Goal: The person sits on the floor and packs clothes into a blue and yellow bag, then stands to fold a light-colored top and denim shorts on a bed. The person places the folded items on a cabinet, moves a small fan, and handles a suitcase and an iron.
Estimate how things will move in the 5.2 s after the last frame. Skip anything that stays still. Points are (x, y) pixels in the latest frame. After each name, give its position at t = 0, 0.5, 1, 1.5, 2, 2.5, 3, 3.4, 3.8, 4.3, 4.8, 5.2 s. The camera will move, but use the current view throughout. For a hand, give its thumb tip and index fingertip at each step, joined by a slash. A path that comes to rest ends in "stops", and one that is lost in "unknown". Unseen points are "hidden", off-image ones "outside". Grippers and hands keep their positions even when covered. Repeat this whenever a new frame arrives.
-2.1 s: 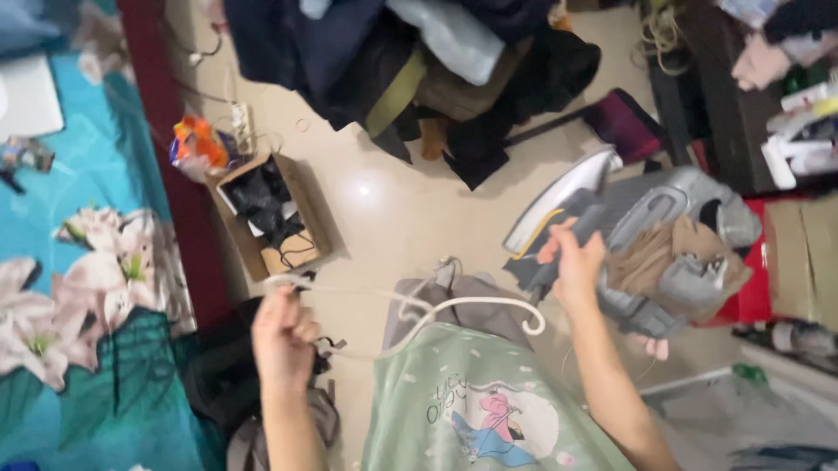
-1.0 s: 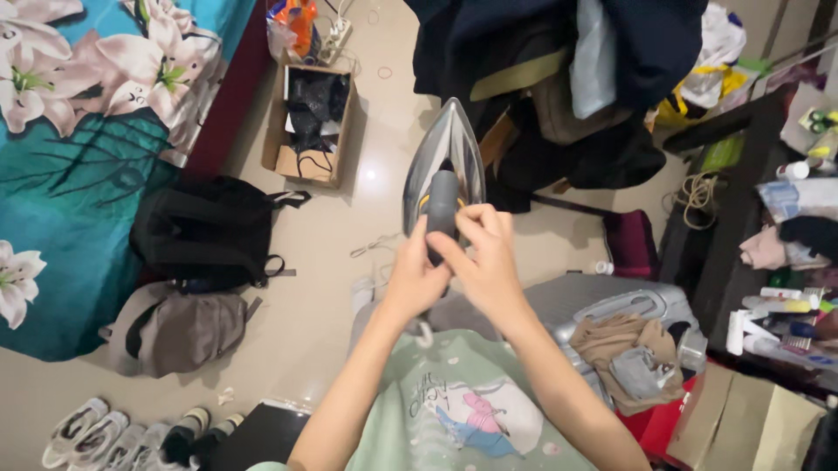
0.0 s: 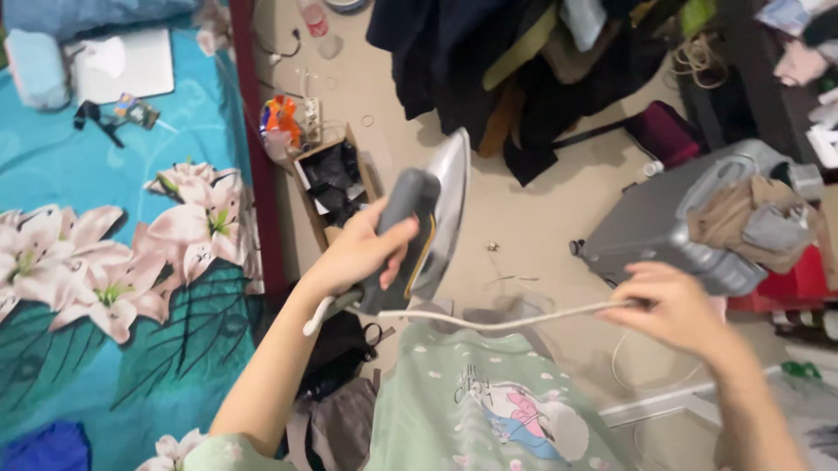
grey clothes iron with white cord: (416, 233) (544, 340) (821, 397) outside (642, 448) (501, 452) (396, 468) outside outside outside (346, 461) (297, 430)
left hand: (416, 226)/(415, 222) (503, 364)/(519, 328) (808, 358)/(806, 353) outside (638, 433)/(651, 446) (524, 422)/(514, 439) (438, 445)/(427, 467) outside outside outside (359, 430)/(347, 453) (338, 397)/(327, 413)
right hand: (607, 314)/(616, 308) (634, 268)/(625, 253) (655, 332)/(636, 328) (596, 347)/(585, 338) (524, 422)/(530, 426) outside outside (373, 411)/(380, 414) (390, 357)/(400, 356) (311, 391)/(323, 399) (220, 447)/(215, 450) outside

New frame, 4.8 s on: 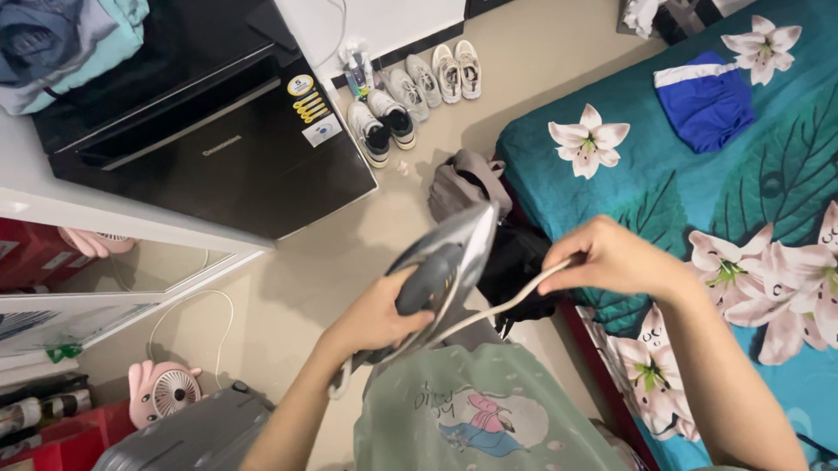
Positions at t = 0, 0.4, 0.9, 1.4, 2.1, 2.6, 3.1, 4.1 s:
grey clothes iron with white cord: (432, 285) (483, 334) (447, 274) (372, 242) (415, 301) (353, 356) outside outside
left hand: (428, 320)/(434, 287) (450, 376)/(457, 349) (426, 280)/(417, 260) (364, 248)/(346, 241) (414, 339)/(421, 302) (409, 373)/(407, 350) (231, 442)/(265, 404) outside
right hand: (546, 290)/(550, 279) (536, 237)/(525, 224) (443, 297)/(434, 289) (444, 345)/(435, 331) (502, 276)/(495, 265) (381, 296)/(380, 275) outside/(186, 462) outside

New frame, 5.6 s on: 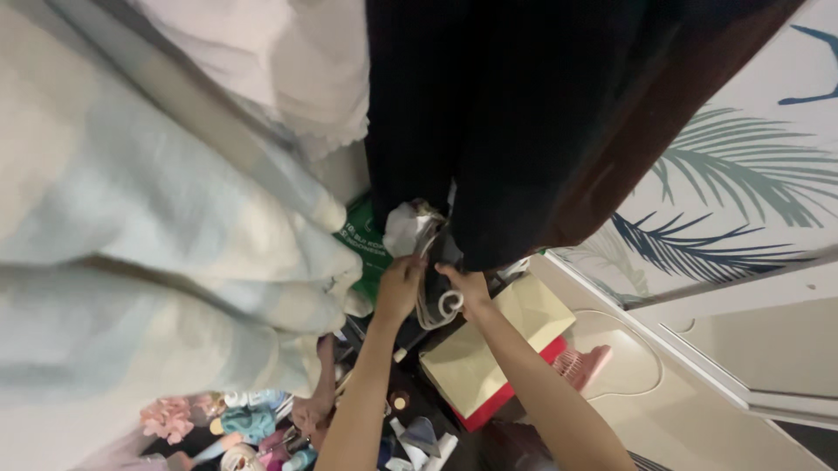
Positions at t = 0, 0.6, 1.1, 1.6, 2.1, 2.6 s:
grey clothes iron with white cord: (440, 272) (439, 244) (451, 239) stops
left hand: (417, 263)/(420, 260) (428, 288)/(419, 259) (442, 313)/(436, 282) (450, 318)/(442, 292) (454, 404)/(446, 376) outside
right hand: (437, 265)/(442, 268) (449, 221)/(446, 227) (469, 236)/(471, 229) (466, 272)/(458, 260) (489, 381)/(476, 373) outside

